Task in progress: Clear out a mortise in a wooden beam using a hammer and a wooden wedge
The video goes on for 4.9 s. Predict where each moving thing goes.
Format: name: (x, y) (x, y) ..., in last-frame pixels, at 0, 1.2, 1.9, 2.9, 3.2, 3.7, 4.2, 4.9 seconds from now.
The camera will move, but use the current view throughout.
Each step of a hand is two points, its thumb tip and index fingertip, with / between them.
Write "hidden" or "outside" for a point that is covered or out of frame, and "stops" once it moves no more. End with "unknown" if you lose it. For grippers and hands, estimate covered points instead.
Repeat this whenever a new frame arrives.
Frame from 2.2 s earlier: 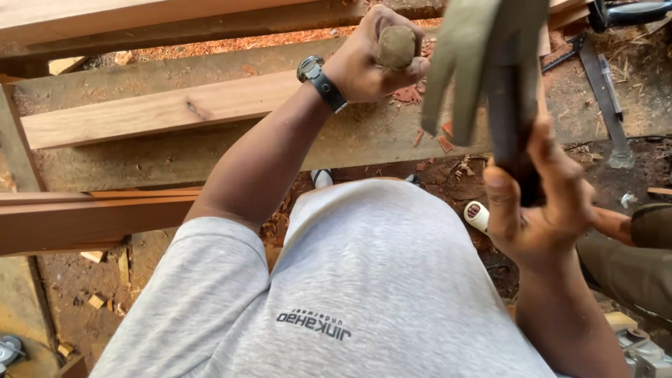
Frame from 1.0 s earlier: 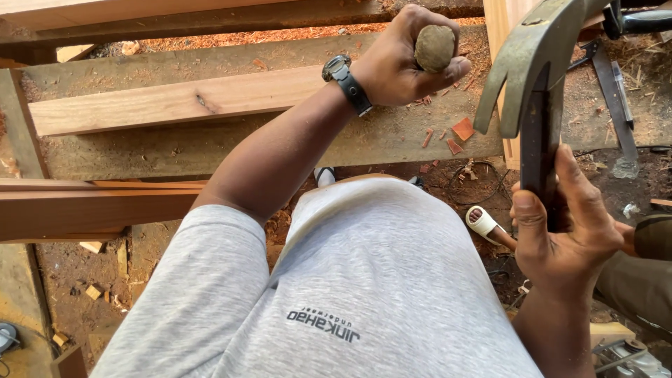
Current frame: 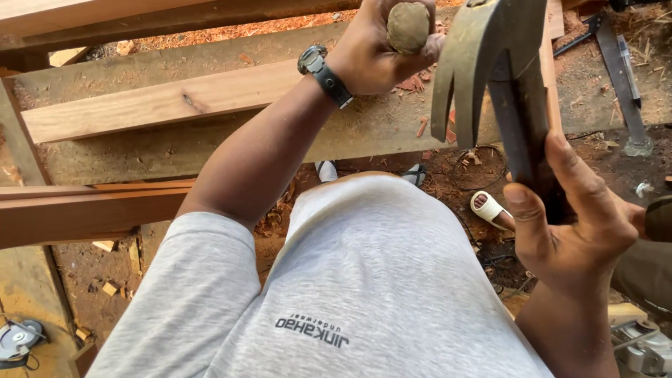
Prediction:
claw hammer: (514, 94) (551, 66) (479, 59) (489, 85) (459, 111) (459, 114) (459, 114) (467, 158)
wooden-handled chisel blade (wedge): (407, 29) (390, 12) hidden outside (305, 6) (220, 102) (269, 53) (428, 57)
left hand: (443, 47)/(421, 39) (444, 14)/(421, 30) (430, 50)/(407, 60) outside (341, 43)/(319, 16) (284, 105)/(283, 72) (301, 78)/(285, 56) (463, 96)/(451, 91)
right hand: (515, 185)/(556, 140) (530, 166)/(561, 122) (484, 144)/(490, 89) (480, 146)/(498, 111) (458, 152)/(473, 126) (400, 88)/(406, 67) (404, 114)/(404, 108) (450, 164)/(459, 168)

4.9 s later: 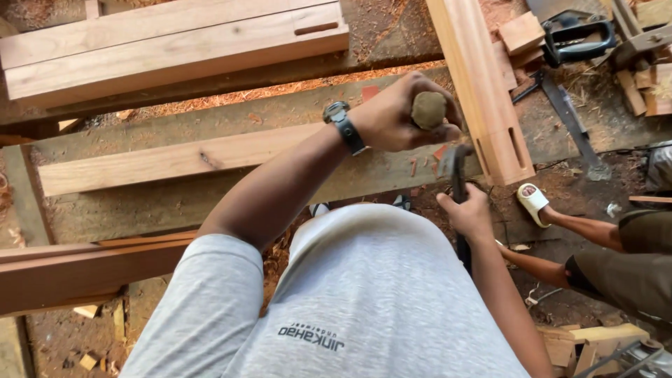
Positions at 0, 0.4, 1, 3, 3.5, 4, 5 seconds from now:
claw hammer: (459, 189) (491, 214) (492, 210) (514, 163) (518, 148) (516, 129) (473, 102)
wooden-handled chisel blade (wedge): (428, 110) (420, 133) (412, 126) hidden hidden hidden (398, 61)
left hand: (459, 137)/(449, 134) (452, 157)/(414, 149) (446, 147)/(404, 141) unknown
right hand: (443, 196)/(452, 199) (468, 213)/(474, 215) (469, 220)/(479, 217) (494, 180)/(505, 184) (494, 167)/(511, 164) (503, 155)/(510, 146) (479, 131)/(489, 116)

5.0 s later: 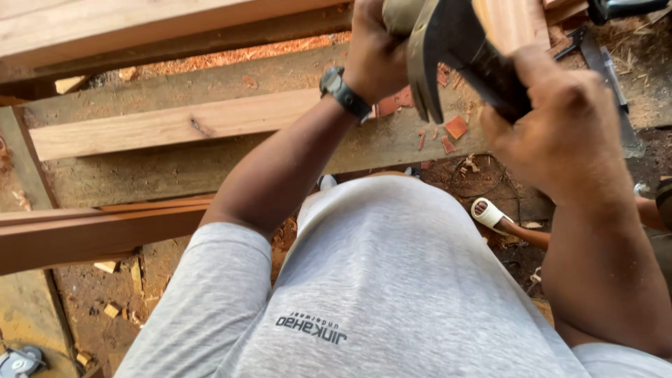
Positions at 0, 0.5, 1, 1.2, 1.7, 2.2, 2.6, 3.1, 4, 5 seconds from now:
claw hammer: (485, 68) (483, 69) (495, 26) (466, 17) (470, 36) (489, 40) (490, 45) (486, 50) (445, 49) (539, 119)
wooden-handled chisel blade (wedge): (399, 15) (403, 8) (385, 71) (384, 72) (390, 35) (391, 22) (391, 23) (390, 30) hidden (419, 58)
left hand: (440, 16)/(418, 35) (428, 9)/(428, 19) (429, 23)/(423, 18) (434, 19)/(427, 8) (432, 36)/(422, 47) (432, 12)/(423, 39) (429, 14)/(416, 41) (438, 29)/(432, 36) unknown
right hand: (492, 104)/(507, 86) (496, 101)/(512, 82) (503, 56)/(504, 34) (485, 51)/(492, 18) (482, 73)/(482, 40) (507, 72)/(506, 40) (505, 75)/(502, 44) (494, 79)/(497, 37) (476, 87)/(473, 50) (508, 137)/(530, 137)

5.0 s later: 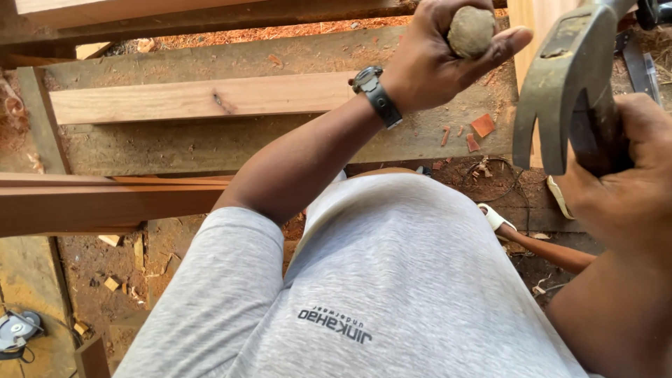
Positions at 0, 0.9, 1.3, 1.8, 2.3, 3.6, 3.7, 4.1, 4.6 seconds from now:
claw hammer: (588, 110) (569, 121) (566, 117) (476, 86) (483, 86) (492, 69) (495, 60) (495, 64) (483, 83)
wooden-handled chisel blade (wedge): (470, 33) (467, 36) (464, 39) hidden hidden hidden (411, 39) (412, 42) (417, 50)
left hand: (528, 40)/(485, 54) (518, 42)/(489, 60) (514, 45)/(478, 60) (492, 41)/(447, 60) (471, 50)/(444, 69) (452, 48)/(428, 62) (449, 47)/(421, 64) (443, 53)/(419, 65) (461, 63)/(437, 71)
right hand: (550, 128)/(576, 129) (550, 130)/(564, 137) (542, 132)/(561, 134) (497, 121)/(509, 94) (502, 120)/(508, 81) (504, 101)/(516, 78) (502, 99)/(514, 81) (501, 105)/(507, 74) (497, 120)/(505, 97)

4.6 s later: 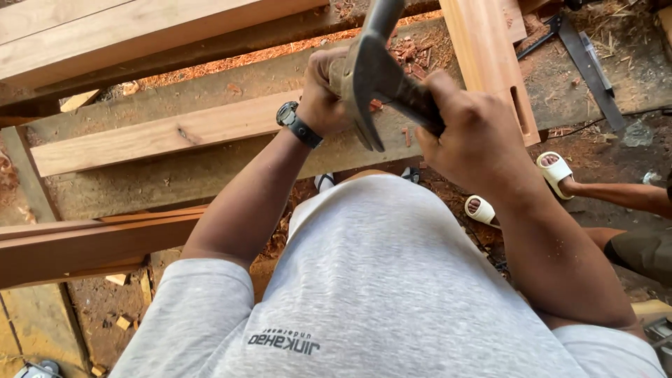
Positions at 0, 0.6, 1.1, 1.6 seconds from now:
claw hammer: (404, 94) (460, 100) (486, 108) (499, 124)
wooden-handled chisel blade (wedge): (338, 73) (360, 80) (341, 37) (354, 72)
left hand: (379, 79)/(361, 89) (392, 64)/(378, 86) (379, 13)/(366, 25) outside/(415, 0)
right hand: (424, 126)/(426, 104) (452, 129)/(462, 129) (468, 135)/(473, 128) (476, 145)/(481, 135)

